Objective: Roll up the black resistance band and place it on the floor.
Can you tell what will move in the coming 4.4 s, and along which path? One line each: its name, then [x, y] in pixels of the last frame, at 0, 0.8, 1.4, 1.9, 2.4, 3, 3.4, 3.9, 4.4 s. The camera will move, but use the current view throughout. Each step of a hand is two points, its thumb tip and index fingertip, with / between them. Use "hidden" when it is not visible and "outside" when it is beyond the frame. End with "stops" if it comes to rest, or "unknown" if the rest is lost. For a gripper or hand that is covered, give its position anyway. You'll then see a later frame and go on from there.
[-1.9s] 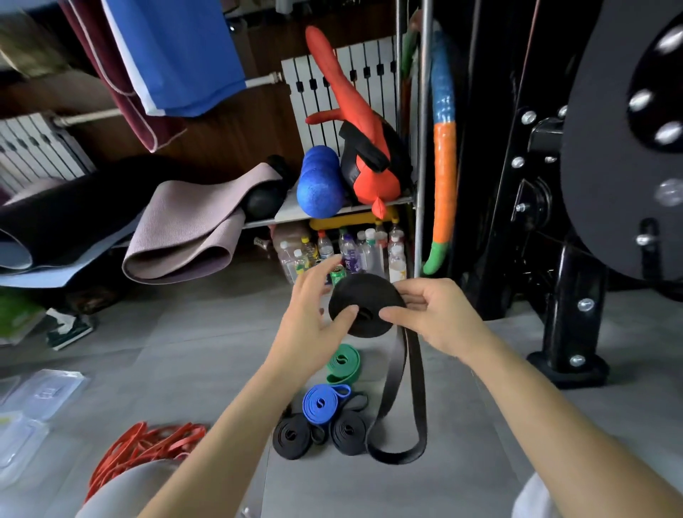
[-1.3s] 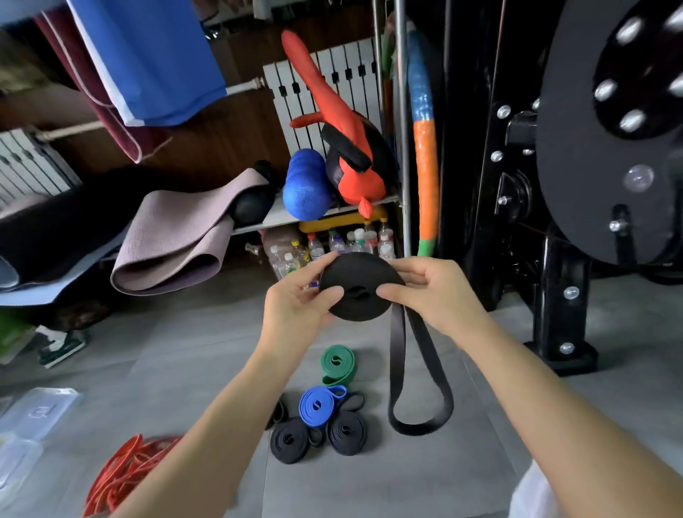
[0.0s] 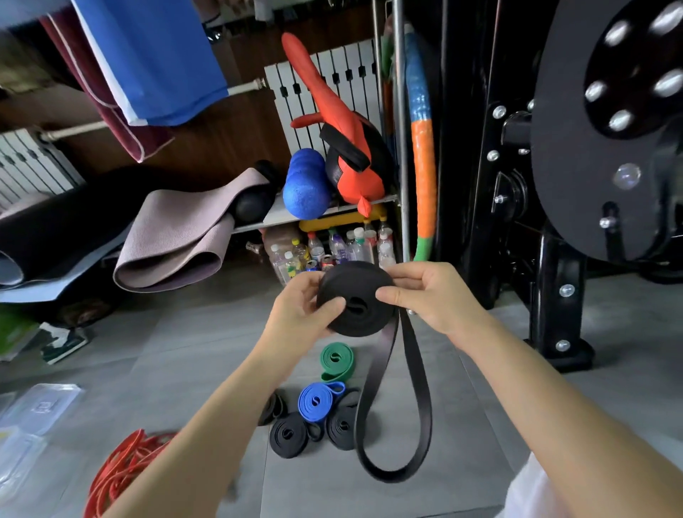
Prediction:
black resistance band: [357, 299] [356, 299] [359, 318] [365, 336] [287, 287] [270, 313] [287, 308] [368, 344] [369, 335]
left hand: [342, 302]/[336, 275] [339, 305]/[331, 265] [346, 321]/[357, 273] [353, 341]/[376, 288] [274, 290]/[266, 238] [263, 312]/[257, 265] [277, 309]/[275, 261] [352, 341]/[371, 298] [356, 335]/[353, 293]
right hand: [377, 296]/[373, 271] [382, 300]/[381, 278] [373, 315]/[371, 289] [375, 334]/[367, 307] [397, 314]/[396, 307] [423, 287]/[410, 304] [420, 284]/[410, 310] [383, 335]/[373, 314] [392, 329]/[388, 308]

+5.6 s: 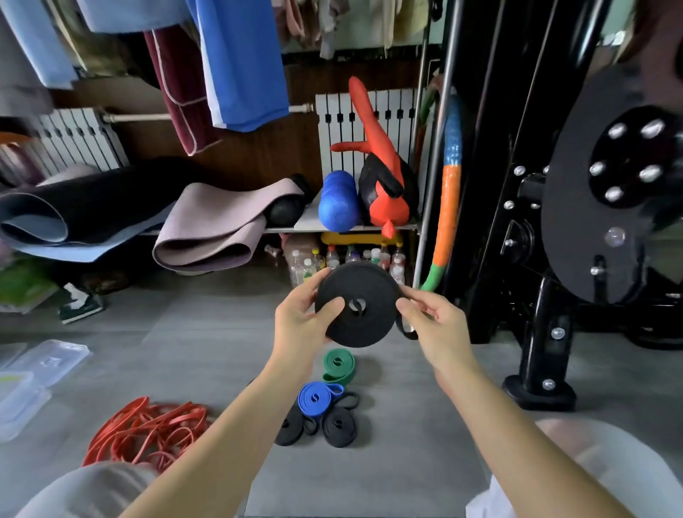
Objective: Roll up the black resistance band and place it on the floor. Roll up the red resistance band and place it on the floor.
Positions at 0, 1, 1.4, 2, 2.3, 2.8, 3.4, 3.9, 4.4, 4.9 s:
black resistance band: [359, 304] [356, 361] [372, 398] [370, 403] [369, 396] stops
red resistance band: [149, 435] [149, 435] [149, 435] [149, 435] [149, 435] [149, 435] [149, 435] [149, 435] [204, 442] [210, 410]
left hand: [341, 304]/[335, 269] [346, 360]/[344, 351] [356, 401]/[359, 399] [362, 429]/[362, 424] [346, 419]/[351, 413] [263, 424]/[264, 416] [209, 462]/[208, 454] [206, 483]/[199, 463] [260, 459]/[266, 453] [232, 363]/[233, 360]
right hand: [396, 302]/[397, 284] [361, 361]/[373, 359] [374, 400]/[389, 401] [372, 402]/[389, 398] [375, 402]/[391, 399] [335, 408]/[344, 394] [265, 429]/[268, 415] [255, 459]/[258, 447] [274, 465]/[257, 461] [225, 399]/[217, 384]

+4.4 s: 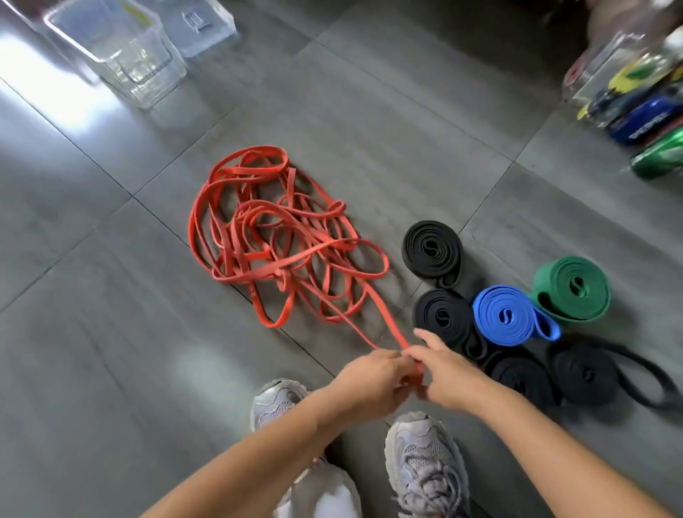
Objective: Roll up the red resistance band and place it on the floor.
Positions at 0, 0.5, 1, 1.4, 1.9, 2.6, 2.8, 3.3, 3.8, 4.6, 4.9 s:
red resistance band: [336, 283] [392, 318] outside hidden outside outside hidden outside outside outside outside
left hand: [406, 379]/[415, 371] outside unknown
right hand: [416, 389]/[394, 362] [474, 390]/[475, 334] unknown

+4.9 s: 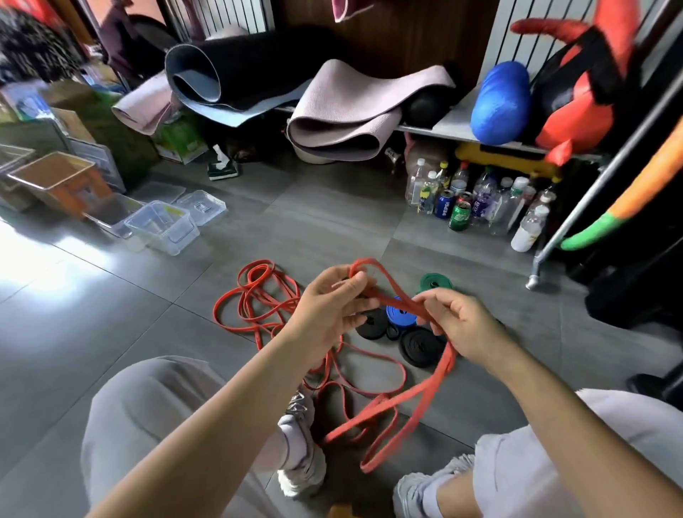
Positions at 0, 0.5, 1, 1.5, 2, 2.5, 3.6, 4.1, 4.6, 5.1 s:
red resistance band: [427, 347] [433, 345] [493, 308] [469, 326] [458, 306] [459, 318] [489, 270] [478, 275] [491, 273] [506, 234]
left hand: [366, 276]/[369, 272] [439, 302]/[447, 293] [465, 295]/[477, 279] [460, 347]/[454, 308] [445, 310]/[450, 296] [454, 316]/[457, 304] [474, 274]/[490, 263] [469, 273]/[476, 269] [486, 278]/[497, 250] [490, 230]/[501, 223]
right hand: [425, 300]/[411, 304] [441, 324]/[443, 311] [493, 317]/[487, 303] [456, 327]/[447, 315] [450, 327]/[453, 307] [452, 323]/[445, 315] [490, 290]/[495, 267] [472, 286]/[473, 278] [485, 287]/[493, 274] [503, 253]/[520, 232]

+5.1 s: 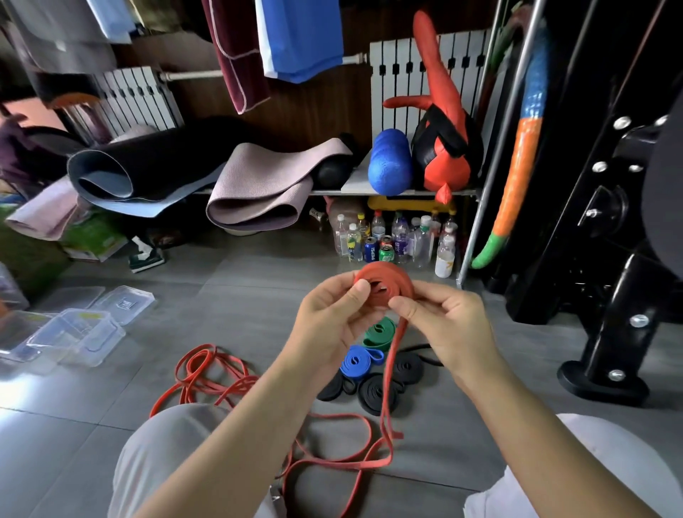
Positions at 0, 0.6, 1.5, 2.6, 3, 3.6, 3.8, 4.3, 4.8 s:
red resistance band: [383, 285] [385, 272] [390, 285] [388, 292] [402, 250] [451, 267] [463, 267] [476, 279] [467, 296]
left hand: [369, 285]/[380, 276] [375, 268]/[379, 257] [377, 282]/[385, 269] [386, 290]/[389, 258] [387, 251]/[390, 241] [435, 266]/[446, 234] [451, 271]/[452, 244] [461, 277]/[478, 251] [463, 296]/[480, 258]
right hand: [387, 301]/[389, 283] [397, 300]/[400, 287] [400, 305]/[402, 286] [398, 297]/[393, 284] [416, 262]/[419, 245] [458, 278]/[466, 258] [472, 277]/[474, 263] [488, 291]/[498, 278] [476, 296]/[473, 284]

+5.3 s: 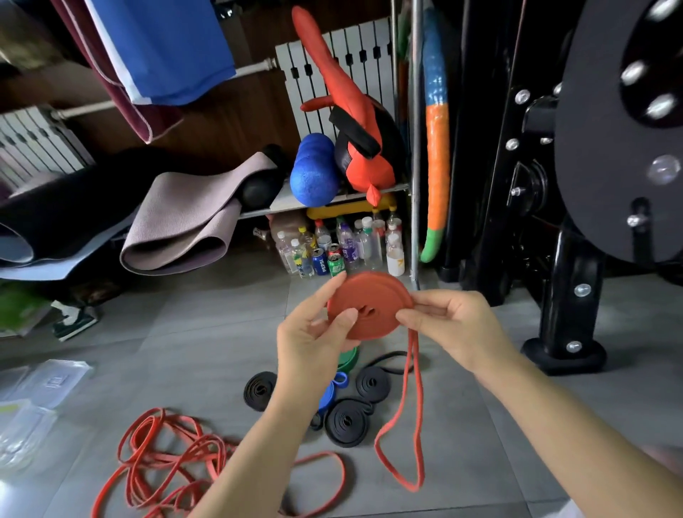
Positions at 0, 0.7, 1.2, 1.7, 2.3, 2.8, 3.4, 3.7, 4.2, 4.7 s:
red resistance band: [370, 307] [377, 325] [372, 333] [363, 313] [378, 327] [380, 323] [379, 307] [386, 331] [374, 316] [386, 346]
left hand: [356, 309]/[348, 273] [364, 315]/[371, 304] [368, 328]/[365, 295] [346, 309]/[346, 276] [359, 320]/[386, 285] [364, 318]/[353, 294] [357, 298]/[359, 285] [378, 321]/[380, 291] [353, 305]/[353, 287] [373, 333]/[409, 301]
right hand: [393, 317]/[394, 299] [395, 325]/[395, 306] [388, 338]/[385, 319] [389, 329]/[387, 311] [394, 327]/[389, 306] [401, 319]/[397, 299] [406, 312]/[408, 292] [403, 324]/[399, 307] [401, 321]/[405, 302] [393, 332]/[389, 315]

